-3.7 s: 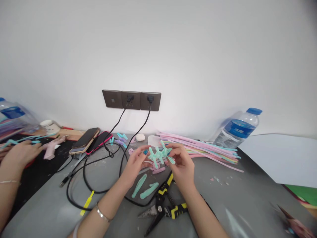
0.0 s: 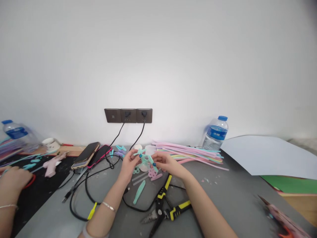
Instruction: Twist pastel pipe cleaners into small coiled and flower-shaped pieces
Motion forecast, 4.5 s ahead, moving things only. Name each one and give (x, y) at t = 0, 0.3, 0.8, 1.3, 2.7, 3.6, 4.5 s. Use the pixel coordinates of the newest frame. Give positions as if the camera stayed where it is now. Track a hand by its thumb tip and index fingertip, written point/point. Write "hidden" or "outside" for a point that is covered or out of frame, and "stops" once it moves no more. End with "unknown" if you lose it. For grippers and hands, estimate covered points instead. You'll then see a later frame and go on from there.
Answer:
mint green pipe cleaner figure: (143, 158) (141, 156) (142, 158) (143, 158) (145, 153) (145, 154) (149, 155)
mint green bent pipe cleaner: (153, 163) (153, 163) (152, 166) (150, 167) (152, 161) (151, 162) (155, 169)
left hand: (141, 155)/(138, 152) (139, 152)/(136, 150) (139, 155)/(136, 149) (140, 156)/(139, 150) (143, 158)/(142, 156) (147, 162)/(143, 156) (148, 160)/(147, 159)
right hand: (153, 165)/(150, 163) (153, 164)/(154, 161) (152, 166)/(150, 166) (152, 166)/(150, 168) (154, 160)/(158, 162) (153, 163)/(157, 165) (151, 163)/(152, 164)

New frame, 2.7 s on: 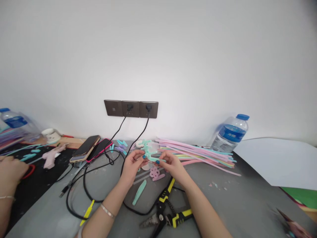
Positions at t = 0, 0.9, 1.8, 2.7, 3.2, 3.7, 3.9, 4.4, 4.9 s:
mint green pipe cleaner figure: (148, 151) (147, 152) (151, 153) (156, 154) (158, 152) (157, 154) (156, 155) (156, 157) (155, 158)
mint green bent pipe cleaner: (154, 160) (154, 161) (158, 170) (163, 169) (162, 170) (161, 173) (160, 173) (159, 175) (161, 176)
mint green folded pipe cleaner: (140, 192) (140, 192) (140, 192) (140, 192) (149, 186) (149, 165) (149, 165) (149, 168) (149, 169)
left hand: (145, 156)/(143, 154) (149, 161)/(144, 154) (150, 160)/(149, 158) (148, 169)/(147, 171) (142, 188)/(145, 188) (147, 166)/(148, 165) (148, 166)/(149, 166) (150, 170)/(150, 171) (149, 172)/(150, 173)
right hand: (156, 160)/(161, 162) (156, 163)/(159, 164) (154, 163)/(154, 163) (157, 161)/(155, 163) (157, 160)/(156, 161) (156, 163)/(157, 165) (156, 164)/(156, 165) (154, 166)/(154, 168) (154, 168)/(155, 170)

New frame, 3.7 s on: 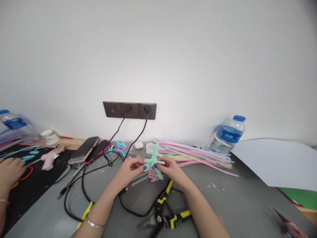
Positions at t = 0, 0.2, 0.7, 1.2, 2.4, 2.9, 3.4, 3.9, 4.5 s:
mint green pipe cleaner figure: (155, 155) (154, 156) (154, 158) (153, 160) (155, 156) (154, 159) (148, 155) (150, 158) (153, 157)
mint green folded pipe cleaner: (147, 167) (147, 166) (148, 169) (148, 170) (145, 174) (142, 179) (141, 175) (142, 178) (143, 177)
left hand: (145, 167)/(147, 166) (146, 167)/(147, 167) (148, 171)/(148, 173) (147, 174)/(148, 175) (148, 174)/(154, 168) (151, 168)/(151, 169) (148, 163)/(148, 166) (151, 168)/(151, 168) (150, 170)/(147, 168)

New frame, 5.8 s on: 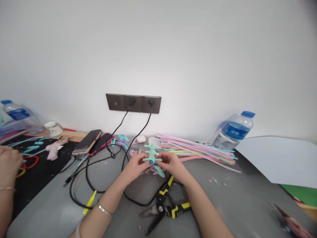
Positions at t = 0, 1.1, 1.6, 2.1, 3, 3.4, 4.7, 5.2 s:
mint green pipe cleaner figure: (152, 153) (152, 162) (149, 157) (144, 158) (144, 161) stops
mint green bent pipe cleaner: (159, 171) (157, 180) (159, 174) (157, 169) (155, 162) (149, 158) (162, 174) (171, 183)
mint green folded pipe cleaner: (148, 166) (142, 182) (143, 176) (138, 178) (135, 180) stops
left hand: (155, 161)/(154, 162) (149, 172)/(144, 175) (148, 165)/(144, 169) (142, 167)/(138, 170) (153, 165)/(152, 165) (145, 155)/(144, 157) (142, 196)/(141, 197) (127, 216)/(142, 213)
right hand: (154, 162)/(154, 160) (153, 172)/(153, 175) (152, 165)/(152, 167) (155, 158)/(158, 161) (159, 155)/(156, 153) (154, 160)/(152, 159) (180, 142)/(180, 140) (174, 144)/(173, 142)

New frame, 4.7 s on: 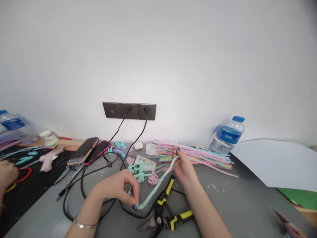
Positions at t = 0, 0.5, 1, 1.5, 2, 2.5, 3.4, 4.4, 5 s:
mint green bent pipe cleaner: (159, 182) (168, 192) (186, 198) (188, 203) (180, 206) (172, 201) (145, 209) (139, 208) (139, 206)
left hand: (139, 207)/(138, 208) (123, 231)/(139, 226) (153, 169)/(152, 169) (145, 164)/(142, 168) (148, 169)/(147, 174) (146, 165)/(150, 162) (146, 167)/(149, 173) (149, 166)/(148, 175) (152, 170)/(155, 170)
right hand: (176, 148)/(176, 147) (170, 150)/(169, 149) (153, 167)/(151, 170) (148, 170)/(149, 173) (147, 167)/(152, 171) (156, 159)/(155, 161) (150, 165)/(152, 166) (149, 168)/(152, 170) (153, 165)/(151, 163)

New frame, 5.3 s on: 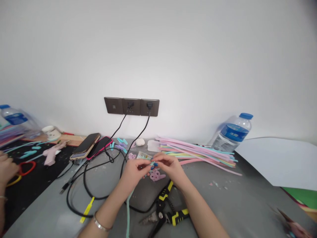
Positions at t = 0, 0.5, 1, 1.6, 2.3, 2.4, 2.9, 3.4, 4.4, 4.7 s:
mint green bent pipe cleaner: (128, 205) (127, 211) (133, 201) (136, 200) (136, 202) (137, 201) (151, 188) (161, 159) (151, 173) (151, 177)
left hand: (151, 167)/(154, 167) (149, 166)/(153, 169) (152, 166)/(157, 166) (153, 169)/(156, 177) (157, 167)/(159, 173) (158, 166)/(160, 172) (142, 152)/(142, 153) (147, 156)/(146, 155) (146, 172)/(149, 160) (148, 182)/(149, 175)
right hand: (154, 163)/(153, 162) (154, 163)/(152, 162) (156, 160)/(154, 162) (157, 158)/(156, 159) (156, 159)/(158, 158) (156, 158)/(160, 158) (143, 177)/(143, 170) (155, 160)/(157, 162) (152, 175)/(152, 174) (153, 177)/(148, 175)

